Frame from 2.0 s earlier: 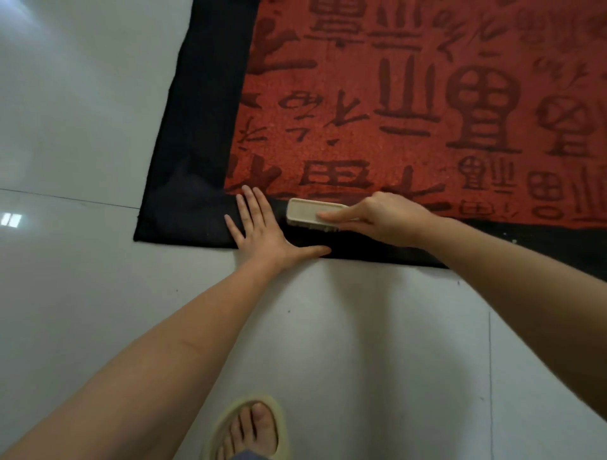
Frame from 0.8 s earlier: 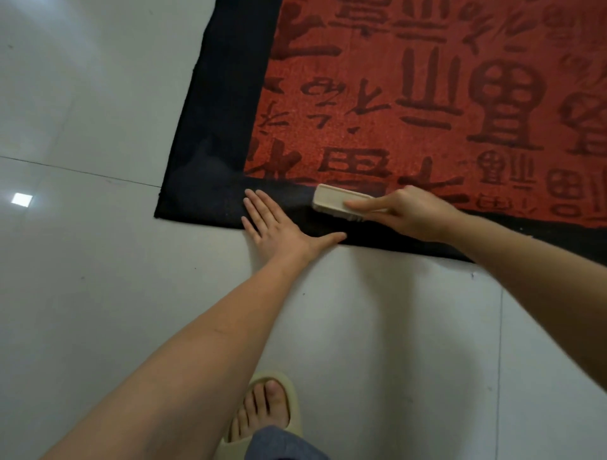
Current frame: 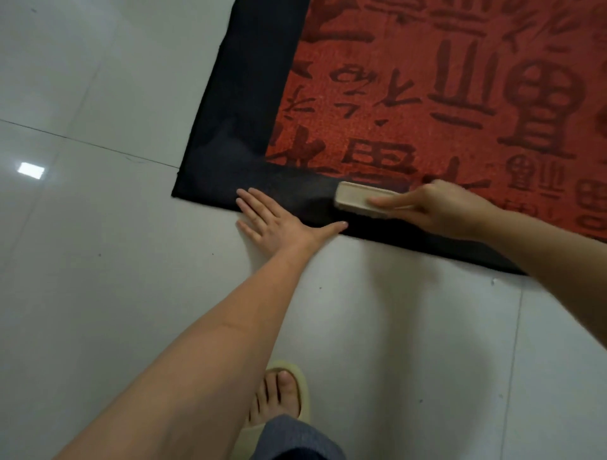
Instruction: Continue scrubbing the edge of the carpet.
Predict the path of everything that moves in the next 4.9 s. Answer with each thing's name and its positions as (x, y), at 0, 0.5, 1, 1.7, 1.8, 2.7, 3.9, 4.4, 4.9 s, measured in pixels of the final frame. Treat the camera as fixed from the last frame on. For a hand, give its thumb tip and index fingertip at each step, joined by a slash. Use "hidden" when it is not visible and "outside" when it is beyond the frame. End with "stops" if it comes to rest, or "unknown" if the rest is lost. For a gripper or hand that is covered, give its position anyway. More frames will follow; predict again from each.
beige scrub brush: (364, 199) (326, 184) (276, 176) (246, 158) (232, 140) (236, 99) (382, 169) (379, 205) (399, 208)
left hand: (349, 221)/(248, 190) (350, 221)/(250, 190) (314, 206)/(218, 173) (294, 204)/(203, 166) (286, 205)/(202, 165) (297, 203)/(204, 165) (340, 214)/(313, 148) (355, 230)/(342, 156) (375, 240)/(380, 150)
right hand: (389, 211)/(365, 195) (348, 197)/(330, 184) (296, 191)/(279, 178) (269, 171)/(250, 157) (254, 151)/(235, 135) (262, 118)/(241, 101) (385, 201)/(376, 172) (390, 230)/(379, 202) (388, 249)/(398, 206)

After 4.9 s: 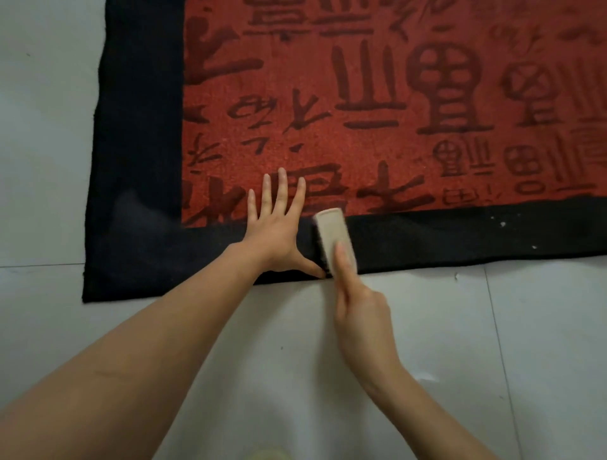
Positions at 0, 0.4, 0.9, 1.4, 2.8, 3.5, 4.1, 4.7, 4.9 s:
beige scrub brush: (335, 237) (328, 224) (316, 223) (314, 225) (223, 342) (166, 317) (122, 354) (304, 274) (413, 253)
left hand: (324, 274)/(300, 177) (324, 276)/(300, 176) (324, 272)/(288, 177) (242, 256)/(239, 203) (210, 258)/(204, 220) (143, 288)/(121, 254) (78, 320)/(90, 275) (223, 258)/(220, 230) (348, 233)/(343, 199)
right hand: (337, 284)/(333, 237) (347, 259)/(331, 222) (328, 256)/(313, 224) (347, 245)/(322, 221) (263, 352)/(233, 339) (201, 330)/(171, 312) (162, 337)/(124, 336) (342, 288)/(313, 235) (452, 271)/(467, 241)

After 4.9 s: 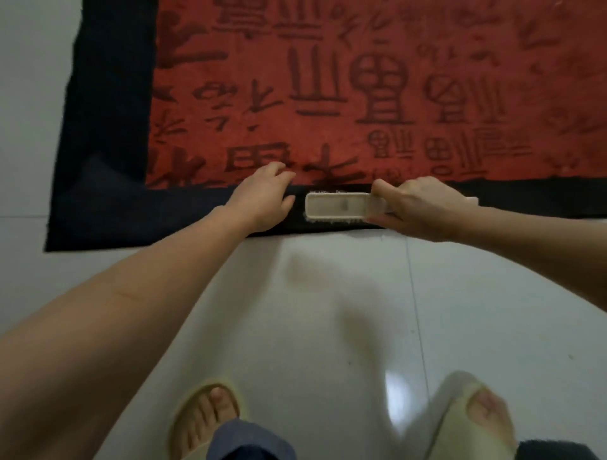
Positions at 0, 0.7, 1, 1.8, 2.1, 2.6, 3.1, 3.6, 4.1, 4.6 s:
beige scrub brush: (341, 206) (339, 186) (349, 174) (366, 227) (370, 249) (429, 254) (466, 182) (470, 200) (517, 195) (569, 208)
left hand: (293, 194)/(291, 167) (289, 182)/(295, 157) (295, 181)/(295, 156) (323, 196)/(325, 172) (328, 194)/(324, 170) (379, 190)/(385, 165) (386, 192)/(386, 165) (426, 194)/(428, 170) (459, 201)/(455, 175) (489, 204)/(485, 190)
right hand: (367, 217)/(382, 197) (358, 183)/(373, 179) (366, 180)/(384, 184) (379, 226)/(410, 228) (384, 242)/(420, 239) (447, 242)/(467, 250) (479, 194)/(493, 216) (487, 212)/(502, 229) (519, 225)/(513, 199) (565, 229)/(562, 212)

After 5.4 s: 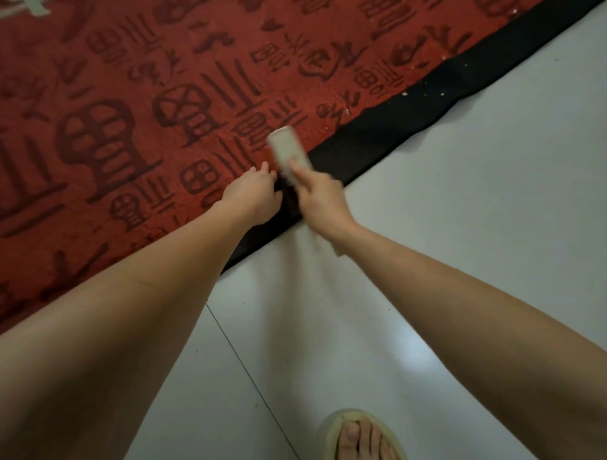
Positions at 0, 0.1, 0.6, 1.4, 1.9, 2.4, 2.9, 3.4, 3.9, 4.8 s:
beige scrub brush: (289, 154) (297, 163) (194, 237) (140, 295) (18, 352) (160, 238) (78, 299) (98, 286) (75, 315) (127, 230)
left hand: (278, 188)/(274, 173) (272, 199)/(270, 174) (182, 268)/(168, 229) (64, 361)/(30, 298) (57, 391)/outside (101, 351)/(44, 272) (111, 338)/(37, 273) (107, 351)/(33, 278) (107, 352)/(34, 277) (122, 339)/(39, 276)
right hand: (300, 186)/(288, 164) (314, 189)/(301, 168) (221, 262)/(197, 240) (190, 300)/(136, 286) (62, 367)/(28, 346) (182, 272)/(159, 246) (95, 329)/(79, 308) (136, 303)/(109, 282) (106, 343)/(76, 313) (149, 250)/(133, 226)

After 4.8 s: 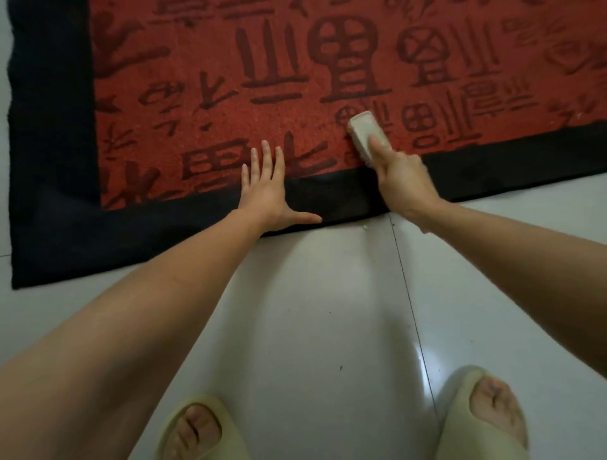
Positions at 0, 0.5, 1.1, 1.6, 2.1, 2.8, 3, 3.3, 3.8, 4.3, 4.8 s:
beige scrub brush: (368, 137) (287, 225) (377, 152) (368, 159) (392, 167) (377, 173) (439, 148) (433, 144) (427, 147) (459, 156) (469, 148)
left hand: (323, 223)/(277, 145) (249, 178)/(266, 153) (362, 209)/(313, 136) (361, 218)/(315, 136) (362, 220)/(316, 137) (361, 218)/(315, 137) (361, 218)/(315, 137) (361, 217)/(313, 136) (367, 213)/(329, 131) (450, 194)/(428, 116) (452, 199)/(402, 127)
right hand: (380, 161)/(370, 135) (320, 242)/(294, 223) (397, 173)/(378, 147) (376, 192)/(364, 158) (421, 199)/(395, 165) (397, 206)/(378, 173) (442, 177)/(434, 152) (448, 177)/(434, 146) (429, 176)/(420, 151) (453, 185)/(449, 159) (482, 177)/(471, 149)

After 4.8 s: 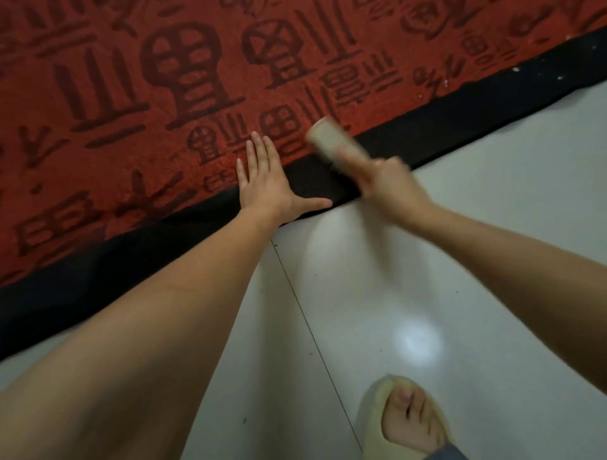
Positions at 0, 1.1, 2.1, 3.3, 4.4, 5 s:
beige scrub brush: (334, 143) (336, 145) (313, 151) (313, 149) (399, 120) (387, 143)
left hand: (331, 202)/(261, 136) (327, 215)/(263, 137) (324, 215)/(260, 138) (324, 215)/(259, 138) (380, 182)/(327, 101) (379, 186)/(329, 102)
right hand: (356, 171)/(337, 144) (357, 173)/(341, 147) (322, 180)/(311, 156) (323, 179)/(311, 154) (417, 144)/(409, 118) (404, 167)/(391, 143)

